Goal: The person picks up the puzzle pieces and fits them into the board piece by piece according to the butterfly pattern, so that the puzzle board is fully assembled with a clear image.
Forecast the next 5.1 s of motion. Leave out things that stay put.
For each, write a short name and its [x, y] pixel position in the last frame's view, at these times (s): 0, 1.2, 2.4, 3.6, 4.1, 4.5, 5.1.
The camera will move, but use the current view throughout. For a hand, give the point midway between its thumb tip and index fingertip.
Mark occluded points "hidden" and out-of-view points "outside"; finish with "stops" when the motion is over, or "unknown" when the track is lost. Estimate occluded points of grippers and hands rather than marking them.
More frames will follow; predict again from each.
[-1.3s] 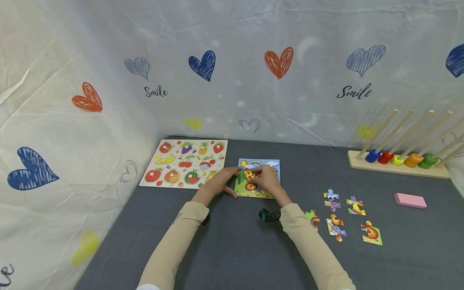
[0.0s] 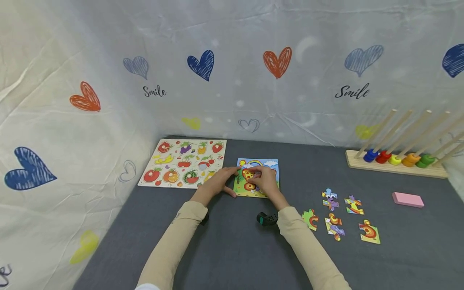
purple butterfly head puzzle piece: [330, 199] [330, 199] [329, 198] [320, 190] [304, 184] [286, 179] [260, 178]
right hand: [246, 175] [315, 178] [332, 198] [326, 191] [310, 183] [290, 179] [263, 176]

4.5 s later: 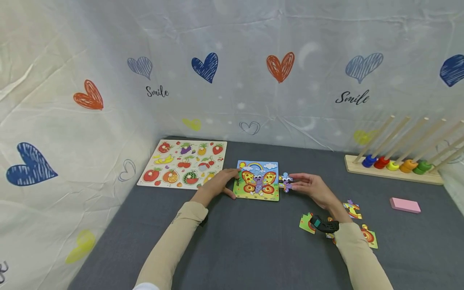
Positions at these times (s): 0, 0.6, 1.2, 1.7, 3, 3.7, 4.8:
purple butterfly head puzzle piece: [286, 182] [260, 180] stops
right hand: [290, 182] [263, 178] stops

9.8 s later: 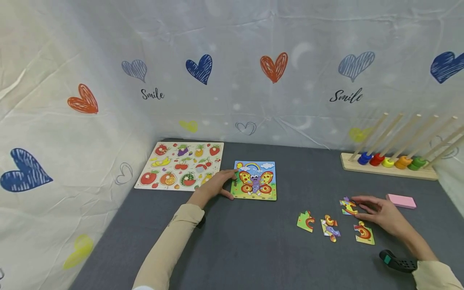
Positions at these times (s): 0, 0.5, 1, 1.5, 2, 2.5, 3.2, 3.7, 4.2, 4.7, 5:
yellow wing puzzle piece with purple tab: [349, 207] [349, 206] [342, 198] [329, 201] [328, 197] [326, 198] [326, 195] [322, 194] [320, 196] [309, 187] [298, 183]
right hand: [352, 207] [350, 206] [345, 199] [333, 196] [328, 199] [330, 198] [332, 195] [330, 195] [328, 195] [315, 187] [302, 183]

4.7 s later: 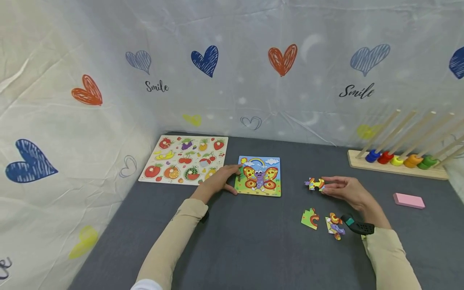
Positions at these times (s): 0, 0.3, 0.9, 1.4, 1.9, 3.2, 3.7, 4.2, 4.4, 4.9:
yellow wing puzzle piece with purple tab: [315, 184] [303, 180] [277, 175] [271, 173] stops
right hand: [321, 184] [308, 181] [283, 175] [275, 173] [273, 174] [283, 174] [316, 199] [312, 220] stops

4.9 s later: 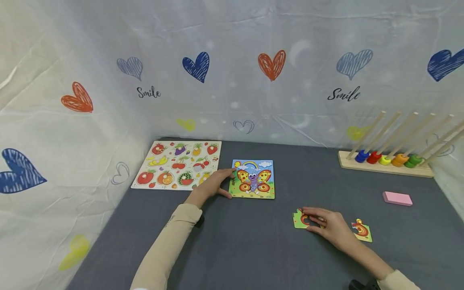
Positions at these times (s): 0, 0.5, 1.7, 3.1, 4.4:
green corner puzzle piece with orange wing: [302, 219] [301, 219] [272, 195] [239, 188] [240, 189]
right hand: [302, 221] [303, 222] [277, 197] [240, 187] [257, 189]

